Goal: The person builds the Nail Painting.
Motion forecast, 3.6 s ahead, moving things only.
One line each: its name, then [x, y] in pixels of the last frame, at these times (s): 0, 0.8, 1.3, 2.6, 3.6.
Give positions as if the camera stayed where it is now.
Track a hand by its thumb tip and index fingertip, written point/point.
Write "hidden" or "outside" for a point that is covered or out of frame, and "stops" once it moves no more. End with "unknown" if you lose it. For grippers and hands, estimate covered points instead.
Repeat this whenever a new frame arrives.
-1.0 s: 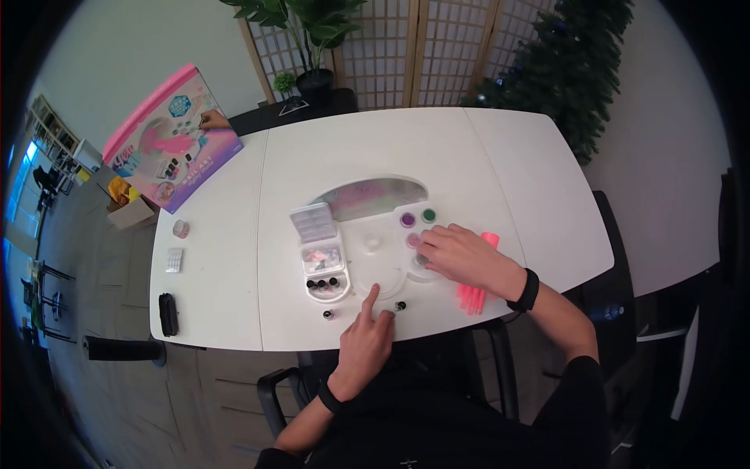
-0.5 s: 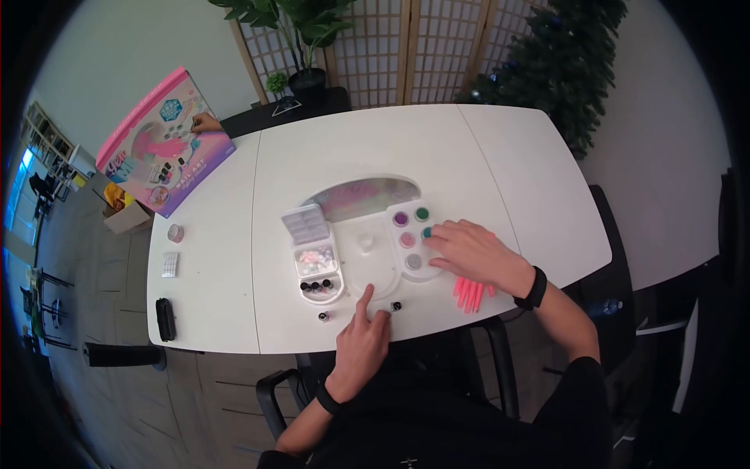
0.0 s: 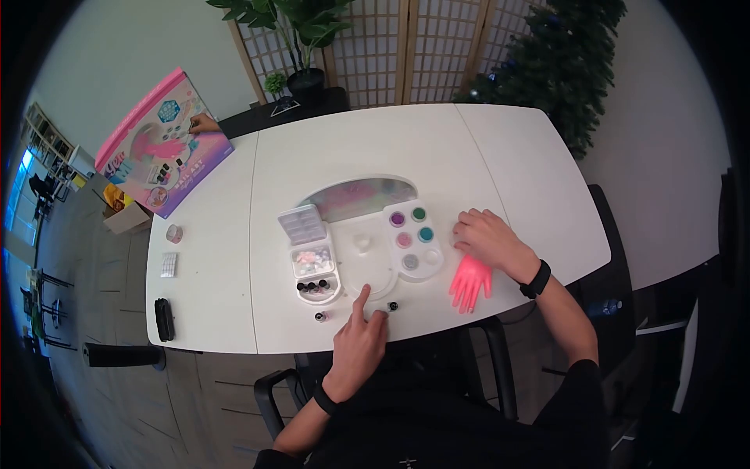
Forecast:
pink plastic practice hand: [471, 277] [471, 277] [471, 277] [451, 238] [358, 249]
left hand: [382, 325]/[382, 318] [382, 325]/[382, 319] [383, 325]/[382, 318] [337, 278]/[339, 262] [357, 239]/[353, 228]
right hand: [460, 246]/[464, 238] [437, 262]/[439, 256] [435, 267]/[431, 256] [461, 192]/[447, 185] [374, 239]/[376, 239]

